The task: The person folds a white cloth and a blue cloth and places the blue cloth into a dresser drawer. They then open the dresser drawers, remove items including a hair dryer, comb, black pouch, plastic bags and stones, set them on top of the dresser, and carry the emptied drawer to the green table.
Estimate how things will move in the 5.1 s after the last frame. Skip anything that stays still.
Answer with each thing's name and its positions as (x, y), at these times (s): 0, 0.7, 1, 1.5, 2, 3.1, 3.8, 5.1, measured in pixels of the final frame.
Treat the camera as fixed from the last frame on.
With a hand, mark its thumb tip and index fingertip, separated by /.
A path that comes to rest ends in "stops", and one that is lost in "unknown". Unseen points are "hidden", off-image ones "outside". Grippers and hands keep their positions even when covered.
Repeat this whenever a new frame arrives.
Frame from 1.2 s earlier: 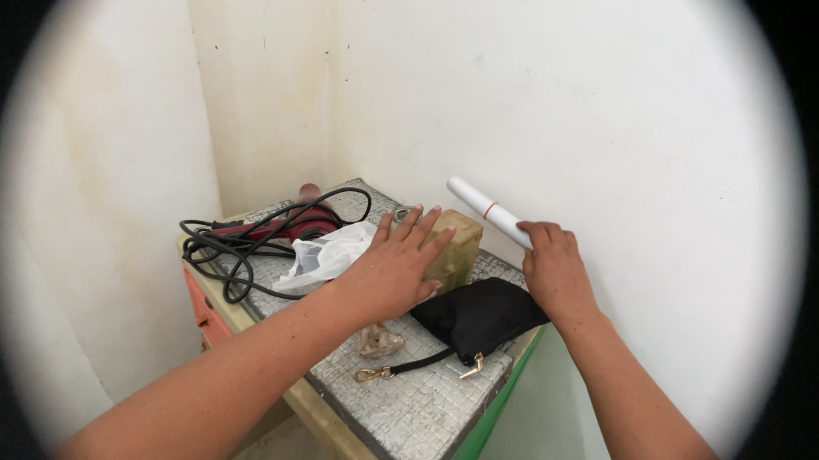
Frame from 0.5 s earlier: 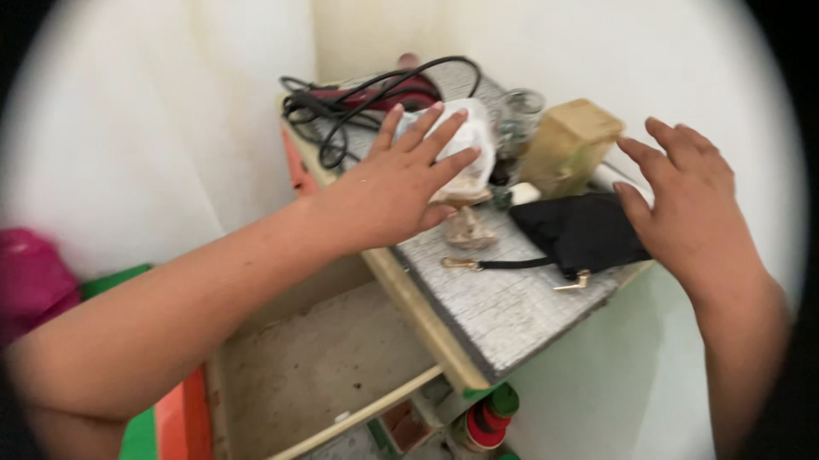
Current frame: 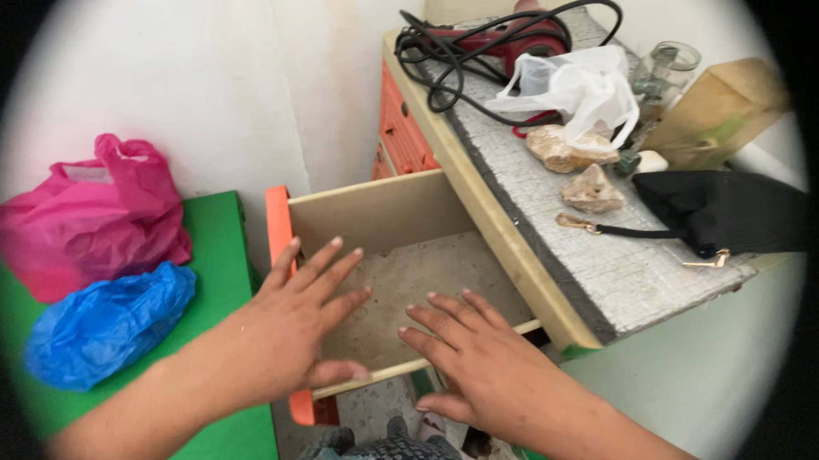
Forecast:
beige plastic drawer with orange front: (407, 284) (407, 284) (407, 284) (394, 293) (324, 366) outside outside outside
left hand: (364, 374)/(367, 289) (343, 300)/(362, 260) (336, 273)/(344, 211) (283, 288)/(329, 234) (160, 414)/(193, 331) outside outside (451, 359)/(456, 293)
right hand: (425, 401)/(404, 330) (401, 351)/(388, 312) (414, 327)/(412, 296) (435, 391)/(383, 371) (353, 449)/(309, 456) outside outside (504, 280)/(492, 261)

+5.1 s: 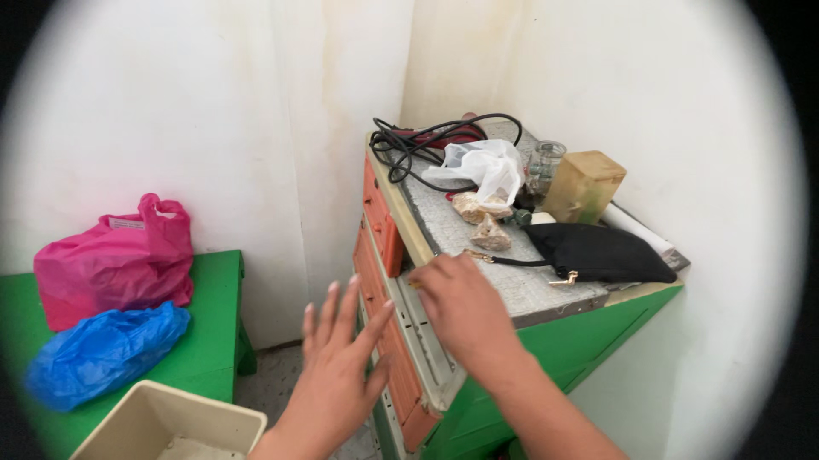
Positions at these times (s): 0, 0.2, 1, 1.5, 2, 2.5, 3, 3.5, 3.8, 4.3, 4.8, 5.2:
beige plastic drawer with orange front: (173, 432) (173, 432) (173, 432) outside outside outside outside stops
left hand: (385, 362)/(388, 302) (461, 309)/(459, 256) (279, 405)/(270, 344) outside outside outside outside outside outside outside outside/(104, 448) (275, 393)/(276, 320)
right hand: (425, 295)/(416, 280) (491, 262)/(487, 248) (328, 400)/(313, 374) outside outside outside outside outside outside outside outside (337, 347)/(331, 332)

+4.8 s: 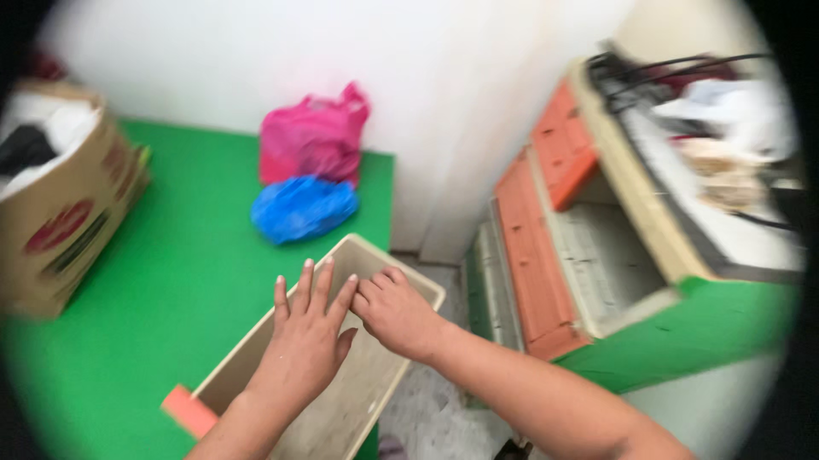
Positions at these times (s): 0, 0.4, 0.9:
left hand: (351, 336)/(355, 277) (511, 278)/(544, 215) (731, 209)/(807, 152)
right hand: (370, 318)/(361, 302) (576, 258)/(583, 242) (816, 176)/outside

